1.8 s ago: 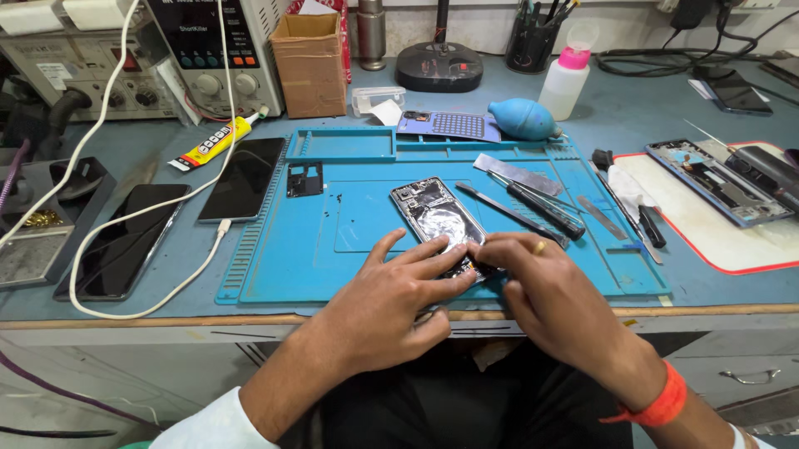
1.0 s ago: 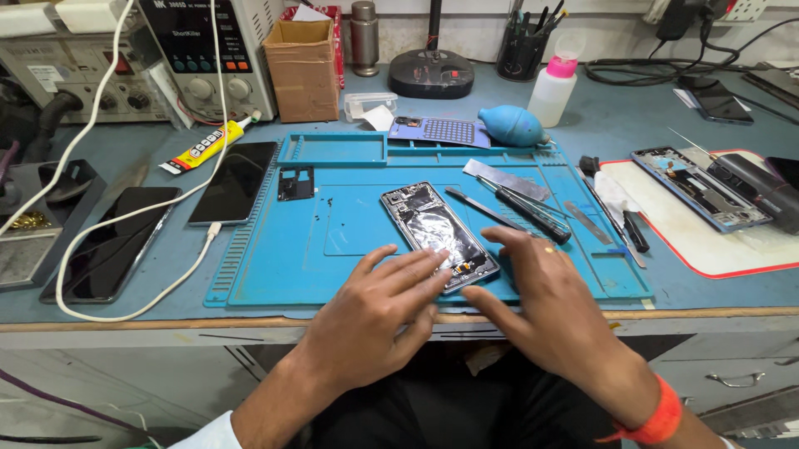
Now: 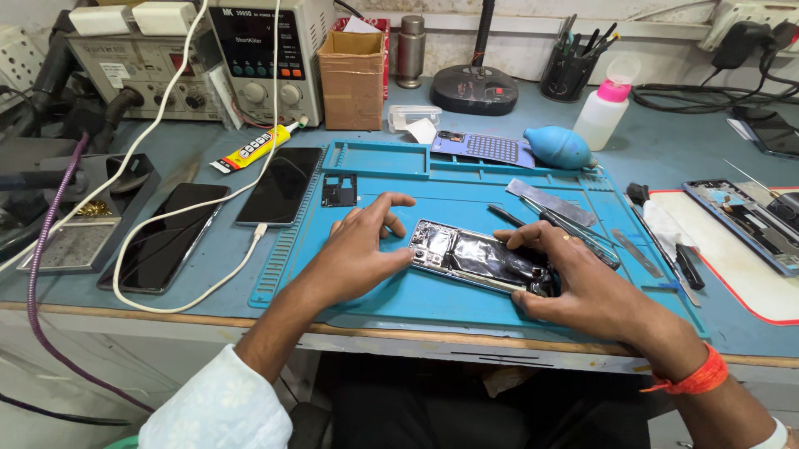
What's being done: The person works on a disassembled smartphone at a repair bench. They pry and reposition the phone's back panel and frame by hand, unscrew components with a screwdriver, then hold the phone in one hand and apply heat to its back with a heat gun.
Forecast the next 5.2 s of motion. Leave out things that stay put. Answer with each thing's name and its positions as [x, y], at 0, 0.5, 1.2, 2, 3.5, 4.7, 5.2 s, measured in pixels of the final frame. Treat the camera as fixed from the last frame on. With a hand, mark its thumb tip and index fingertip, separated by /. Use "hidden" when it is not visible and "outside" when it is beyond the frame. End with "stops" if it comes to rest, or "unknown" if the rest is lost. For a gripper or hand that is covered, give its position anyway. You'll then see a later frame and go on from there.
black motherboard cover plate: [340, 190] [340, 190] [342, 190] [341, 188] [447, 238] [462, 233] [463, 230]
left hand: [409, 258]/[411, 206] [415, 285]/[414, 213] [339, 206]/[333, 184] [341, 191]/[336, 181] [437, 250]/[434, 212] [462, 256]/[460, 211] [459, 253]/[456, 208]
right hand: [517, 295]/[512, 245] [518, 300]/[501, 252] [514, 295]/[504, 239] [513, 294]/[502, 241] [461, 291]/[468, 211] [485, 250]/[487, 237] [484, 247]/[487, 216]

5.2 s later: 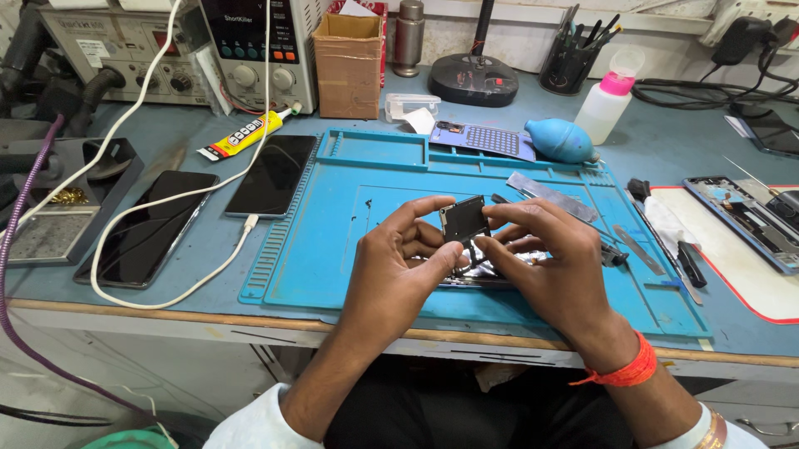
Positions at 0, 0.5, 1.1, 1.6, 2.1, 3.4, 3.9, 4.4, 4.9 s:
black motherboard cover plate: [466, 224] [470, 227] [466, 227] [459, 223] [459, 218] [455, 215] [456, 219] [451, 220] [447, 222]
left hand: [458, 248]/[455, 202] [466, 254]/[464, 207] [464, 249]/[455, 206] [458, 244]/[450, 202] [450, 239]/[444, 196] [442, 234]/[436, 191] [445, 237]/[438, 194] [440, 240]/[431, 196] [438, 242]/[428, 199]
right hand: [483, 242]/[487, 210] [487, 243]/[493, 233] [489, 255]/[497, 247] [496, 256]/[507, 248] [511, 231]/[508, 220] [523, 219]/[526, 245] [498, 236]/[509, 238] [504, 222]/[495, 199] [504, 228]/[498, 212]

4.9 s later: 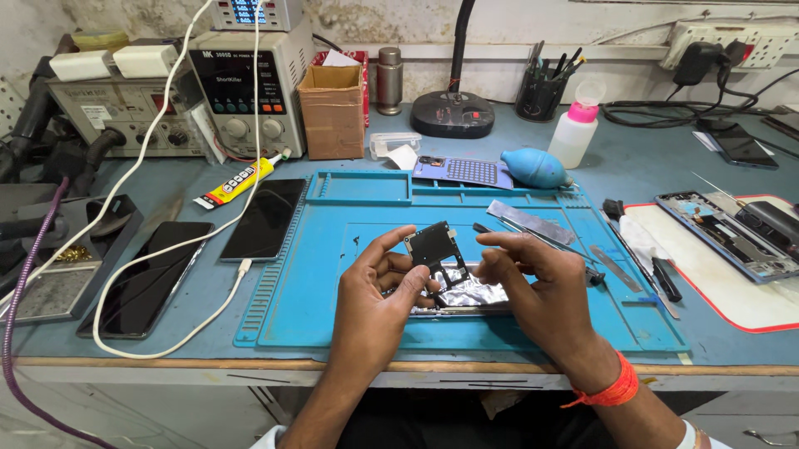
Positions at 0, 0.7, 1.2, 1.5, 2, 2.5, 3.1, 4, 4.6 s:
black motherboard cover plate: [434, 251] [433, 251] [435, 250] [434, 251] [443, 252] [446, 251] [459, 242] [428, 281] [422, 281]
left hand: [427, 270]/[415, 229] [427, 272]/[415, 229] [427, 273]/[416, 227] [425, 277]/[413, 230] [430, 270]/[420, 230] [415, 269]/[401, 220] [417, 321]/[406, 247] [406, 308]/[398, 236] [406, 310]/[406, 241]
right hand: [489, 253]/[483, 238] [485, 257]/[487, 229] [493, 245]/[496, 226] [257, 423]/[233, 375] [427, 313]/[415, 210] [444, 298]/[438, 226] [455, 278]/[458, 222] [433, 286]/[420, 260] [433, 311]/[410, 261]

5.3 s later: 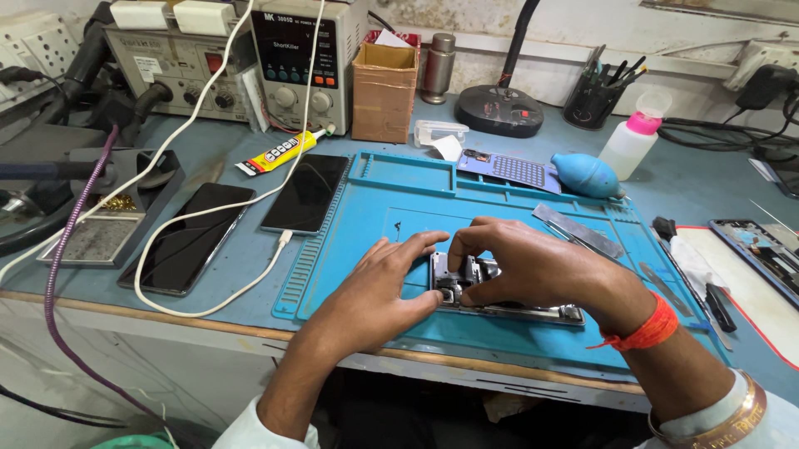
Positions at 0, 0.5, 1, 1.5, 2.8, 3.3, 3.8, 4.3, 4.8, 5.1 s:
opened smartphone with foil-covered battery: [502, 288] [502, 286] [500, 287] [499, 286] [496, 283] [496, 285] [510, 249] [524, 274] [524, 270] [520, 264]
black motherboard cover plate: [451, 276] [449, 273] [449, 276] [455, 277] [460, 275] [461, 274] [502, 204] [536, 231] [539, 220] [533, 212]
left hand: [436, 301]/[443, 235] [439, 298]/[444, 231] [437, 303]/[446, 229] [432, 309]/[436, 248] [452, 252]/[451, 247] [454, 262]/[452, 247] [457, 205]/[460, 192] [523, 207]/[518, 187] [504, 239]/[513, 213] [494, 242]/[502, 219]
right hand: [466, 304]/[453, 270] [465, 302]/[454, 269] [462, 307]/[451, 274] [466, 272]/[455, 256] [474, 266]/[472, 251] [483, 265]/[481, 252] [538, 211]/[521, 203] [548, 219]/[545, 192] [547, 207]/[545, 184] [534, 235]/[552, 166]

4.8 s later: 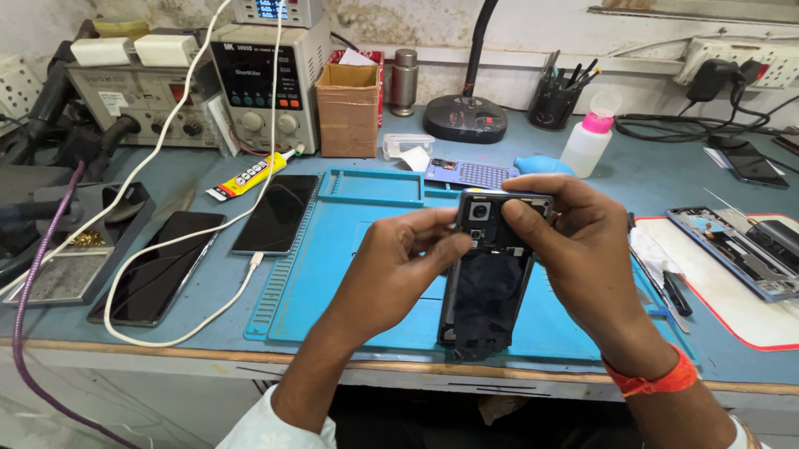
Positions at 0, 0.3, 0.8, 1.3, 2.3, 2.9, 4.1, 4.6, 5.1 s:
opened smartphone with foil-covered battery: [492, 272] [489, 266] [486, 266] [479, 260] [470, 250] [459, 300] [460, 301] [482, 294] [483, 294]
black motherboard cover plate: [503, 222] [496, 215] [496, 214] [490, 208] [450, 211] [410, 285] [413, 291] [428, 286] [432, 288]
black precision screwdriver: [638, 298] [638, 298] [638, 298] [638, 298] [638, 298] [638, 298] [638, 298] [638, 298] [564, 257]
left hand: [470, 243]/[479, 218] [462, 247]/[470, 223] [468, 242]/[469, 218] [461, 227]/[457, 203] [438, 243]/[418, 223] [424, 325]/[408, 253] [422, 337]/[409, 267] [442, 323]/[430, 261] [349, 253]/[347, 245]
right hand: [509, 210]/[506, 187] [500, 237]/[513, 170] [500, 241]/[510, 176] [494, 237]/[507, 196] [455, 309]/[494, 201] [485, 349]/[464, 256] [471, 370]/[501, 279] [565, 262]/[571, 254] [587, 273]/[594, 268]

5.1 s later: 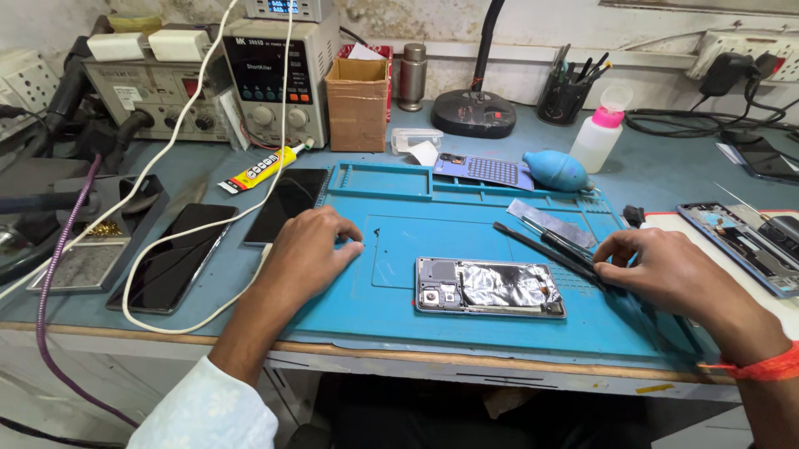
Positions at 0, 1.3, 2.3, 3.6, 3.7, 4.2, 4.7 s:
black precision screwdriver: [572, 252] [509, 202] [484, 209] [462, 230] [462, 230] [453, 224] [469, 217]
left hand: [357, 247]/[355, 239] [454, 275]/[456, 228] [459, 286]/[462, 244] [444, 280]/[459, 230] [437, 283]/[454, 236] [360, 229]/[371, 205] [374, 237]/[370, 232]
right hand: [595, 269]/[602, 264] [546, 195]/[543, 177] [513, 213]/[523, 164] [471, 236]/[481, 165] [464, 237]/[467, 169] [468, 232]/[463, 167] [473, 235]/[488, 164]

